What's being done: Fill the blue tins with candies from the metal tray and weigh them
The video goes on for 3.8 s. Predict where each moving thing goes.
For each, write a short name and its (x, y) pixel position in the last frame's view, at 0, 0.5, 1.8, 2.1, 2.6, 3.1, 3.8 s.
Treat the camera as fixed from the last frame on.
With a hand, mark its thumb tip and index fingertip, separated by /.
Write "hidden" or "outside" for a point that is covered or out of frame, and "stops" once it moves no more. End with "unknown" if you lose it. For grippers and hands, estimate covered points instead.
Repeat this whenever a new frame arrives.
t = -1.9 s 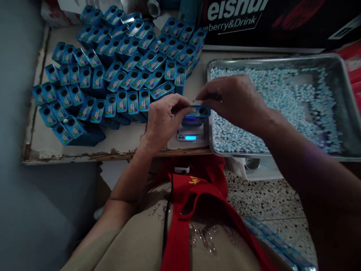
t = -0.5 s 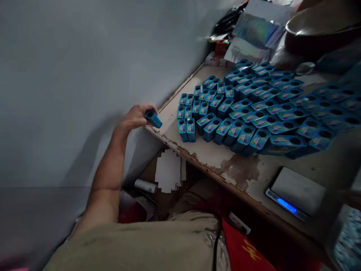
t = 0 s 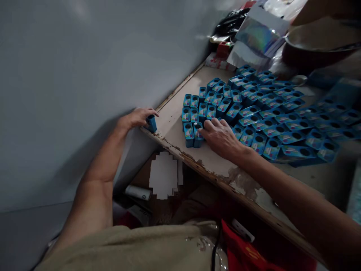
blue candy tin: (154, 122) (151, 123) (211, 127) stops
blue candy tin: (198, 134) (198, 136) (330, 189) stops
right hand: (208, 134)/(202, 136) (203, 131)/(204, 136) (336, 204)/(351, 188) outside (350, 226)/(339, 214) (355, 208)/outside outside

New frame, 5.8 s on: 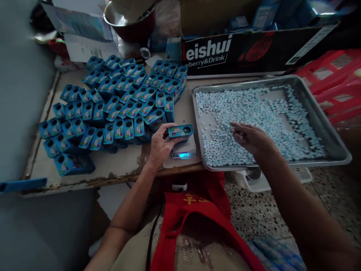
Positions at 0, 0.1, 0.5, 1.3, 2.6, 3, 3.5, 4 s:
handful of pale blue candies: (236, 131) (234, 130) (215, 124) hidden hidden hidden hidden hidden
left hand: (182, 138)/(176, 127) (182, 138)/(177, 128) (170, 144)/(164, 131) (162, 144)/(159, 137) (176, 144)/(169, 128) (176, 145)/(171, 128) (173, 146)/(170, 129) (179, 140)/(184, 123)
right hand: (231, 125)/(231, 126) (229, 125)/(231, 127) (210, 124)/(212, 121) (197, 126)/(193, 124) (194, 130)/(190, 129) (191, 132)/(187, 131) (207, 128)/(205, 126) unknown

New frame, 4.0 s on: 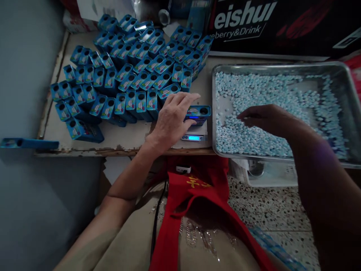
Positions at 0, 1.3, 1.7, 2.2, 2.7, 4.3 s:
blue candy tin: (198, 112) (198, 112) (198, 112) (198, 112) (198, 112) (3, 139)
left hand: (191, 119)/(201, 99) (180, 120)/(188, 103) (174, 119)/(182, 105) (176, 118)/(183, 104) (182, 117)/(188, 103) (17, 138)/(17, 128)

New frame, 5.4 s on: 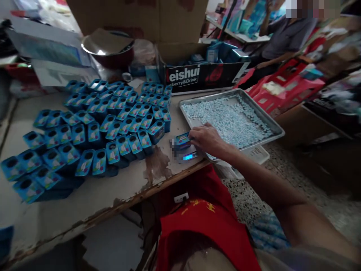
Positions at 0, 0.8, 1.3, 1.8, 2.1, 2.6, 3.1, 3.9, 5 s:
blue candy tin: (183, 140) (187, 137) (187, 137) (187, 137) (187, 138) (211, 121) (214, 121) (191, 137) (191, 137)
handful of pale blue candies: hidden hidden (228, 117) (225, 127) (218, 127) (230, 107) (235, 114) (225, 126) (215, 115)
right hand: (190, 141)/(190, 141) (212, 132)/(210, 126) (226, 111)/(228, 109) (227, 119)/(224, 118) (219, 117)/(210, 124) (242, 86)/(223, 96) (243, 97)/(242, 110) (226, 122)/(229, 118) (206, 120)/(210, 118)

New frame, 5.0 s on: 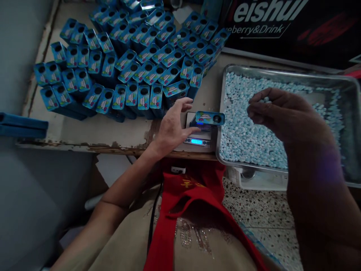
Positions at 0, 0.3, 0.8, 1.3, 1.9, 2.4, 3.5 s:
blue candy tin: (209, 119) (209, 119) (239, 93) (210, 105) (205, 116) (205, 116) (208, 118)
left hand: (199, 129)/(193, 103) (208, 130)/(205, 112) (242, 116)/(251, 121) (213, 115)/(206, 99) (178, 128)/(174, 107) (166, 125)/(162, 108) (208, 126)/(213, 109)
right hand: (243, 103)/(252, 104) (244, 118)/(249, 113) (248, 105)/(246, 107) (242, 114)/(246, 111) (229, 98)/(234, 106) (224, 101)/(232, 107) (219, 100)/(225, 106)

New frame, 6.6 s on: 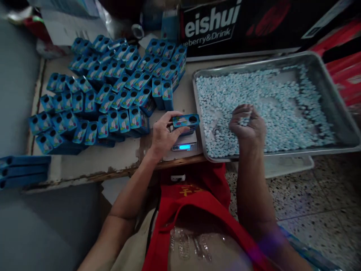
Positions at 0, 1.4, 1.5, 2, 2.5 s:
handful of pale blue candies: (244, 120) (245, 115) (244, 114) (237, 113) hidden
left hand: (189, 127)/(182, 115) (186, 126)/(176, 117) (186, 130)/(177, 116) (171, 121)/(166, 116) (183, 122)/(182, 119)
right hand: (247, 107)/(247, 108) (240, 106)/(248, 106) (238, 107)/(245, 105) (233, 108)/(236, 106) (225, 115)/(227, 118)

